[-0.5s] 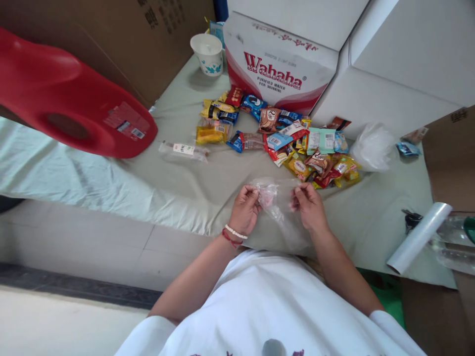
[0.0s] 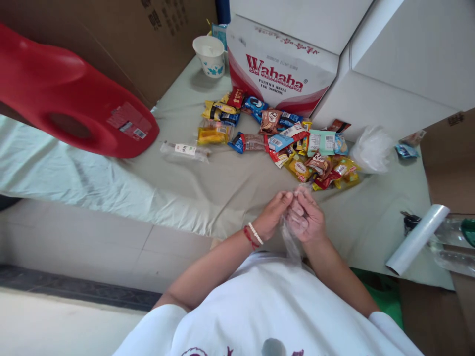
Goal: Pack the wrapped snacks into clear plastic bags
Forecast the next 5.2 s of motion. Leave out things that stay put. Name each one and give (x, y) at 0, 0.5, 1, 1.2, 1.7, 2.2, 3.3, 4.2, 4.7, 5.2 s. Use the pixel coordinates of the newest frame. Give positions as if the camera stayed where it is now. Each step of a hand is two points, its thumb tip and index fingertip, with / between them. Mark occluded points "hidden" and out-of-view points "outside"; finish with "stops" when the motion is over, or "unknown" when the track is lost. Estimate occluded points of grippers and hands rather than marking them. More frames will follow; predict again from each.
clear plastic bag: (294, 222) (289, 202) (289, 213) (291, 213) (280, 219) (261, 204) (255, 202) stops
light blue snack packet: (280, 142) (280, 142) (280, 142) (280, 142) (280, 142) (280, 142) (292, 167) (314, 164) stops
blue and red wrapped snack: (247, 142) (247, 142) (247, 142) (247, 142) (247, 142) (247, 142) (247, 142) (244, 138) (270, 147) (258, 196)
left hand: (292, 194)/(291, 200) (255, 194)/(250, 202) (253, 202)/(241, 185) (275, 190)/(276, 195) (238, 195)/(238, 197) (242, 193)/(244, 187) (250, 199)/(254, 178) (248, 209)/(252, 189) (249, 212)/(253, 188) (245, 215)/(245, 184)
right hand: (299, 193)/(300, 197) (321, 181)/(323, 184) (254, 176)/(253, 178) (267, 180)/(262, 179) (290, 195)/(288, 193) (275, 238)/(266, 225) (304, 166)/(301, 165) (255, 138)/(246, 128) (271, 162)/(270, 148) (258, 211)/(255, 186)

